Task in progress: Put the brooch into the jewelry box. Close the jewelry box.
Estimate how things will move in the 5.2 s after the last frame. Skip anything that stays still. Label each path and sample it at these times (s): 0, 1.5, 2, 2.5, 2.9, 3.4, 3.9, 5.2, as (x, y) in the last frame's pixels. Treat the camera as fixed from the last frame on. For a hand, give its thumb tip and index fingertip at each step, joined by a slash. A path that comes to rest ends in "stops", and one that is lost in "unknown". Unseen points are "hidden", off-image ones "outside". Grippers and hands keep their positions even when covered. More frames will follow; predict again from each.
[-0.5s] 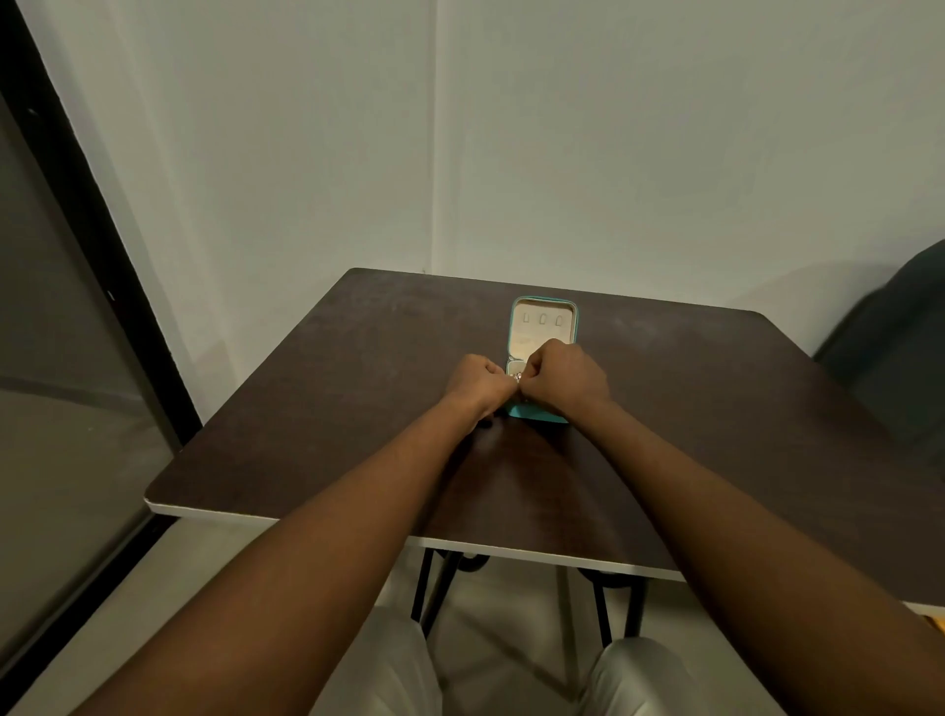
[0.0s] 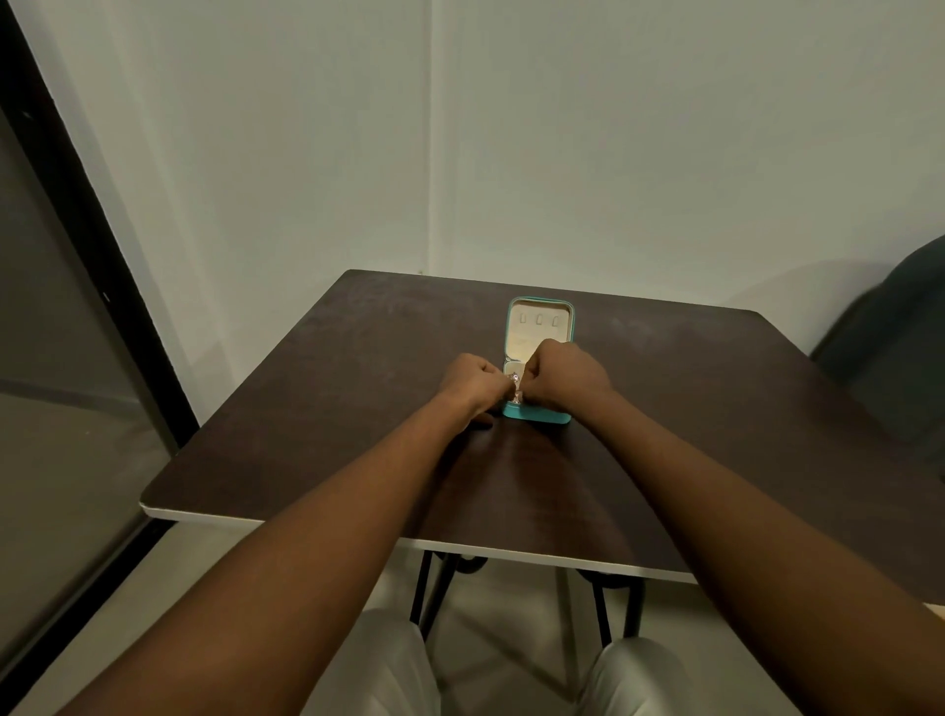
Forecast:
left hand: (510, 388)/(509, 389) (502, 349)/(514, 344) (493, 386)/(507, 370) (495, 366)/(521, 355) (492, 360)/(507, 358) (484, 378)/(502, 369) (506, 410)/(507, 391) (531, 372)/(521, 355)
right hand: (529, 383)/(535, 383) (590, 355)/(578, 347) (560, 401)/(571, 375) (523, 415)/(545, 370) (531, 406)/(549, 370) (532, 404)/(552, 371) (532, 404)/(553, 371) (522, 409)/(529, 421)

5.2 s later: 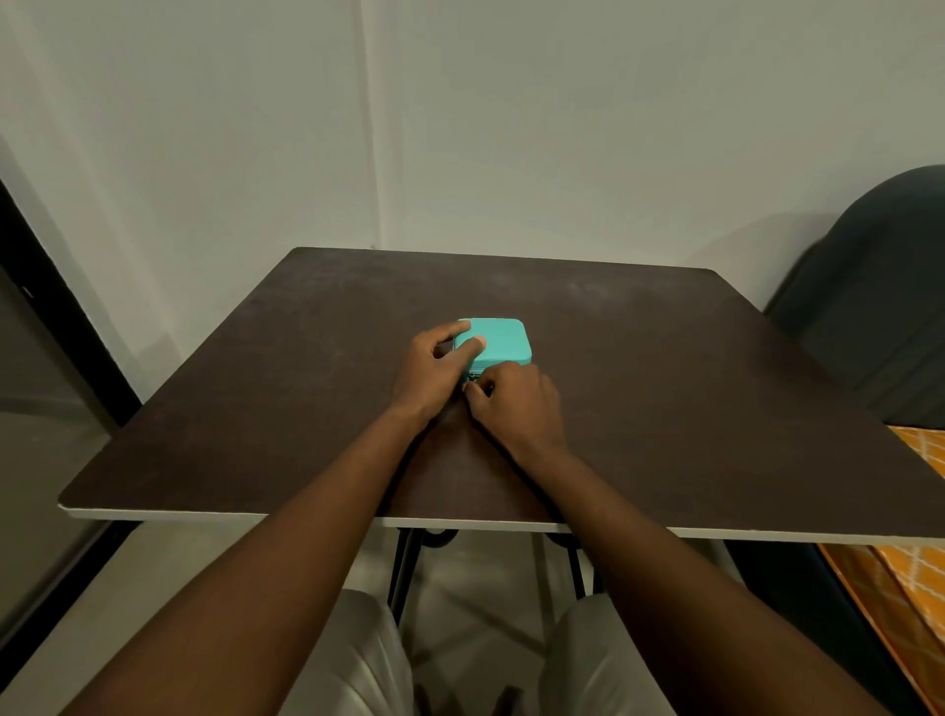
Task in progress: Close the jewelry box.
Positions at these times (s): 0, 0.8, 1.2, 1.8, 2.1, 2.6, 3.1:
turquoise jewelry box: (495, 350) (494, 351) (495, 352) (493, 352) (492, 348) (489, 278) (493, 271)
left hand: (480, 339)/(471, 323) (478, 338)/(469, 319) (477, 340)/(467, 320) (477, 332)/(445, 314) (478, 341)/(478, 334) (478, 276)/(473, 266) (484, 264)/(482, 263)
right hand: (473, 377)/(482, 389) (544, 370)/(546, 386) (533, 337)/(537, 351) (538, 334)/(521, 324) (514, 338)/(507, 336) (508, 279)/(503, 275) (505, 270)/(501, 266)

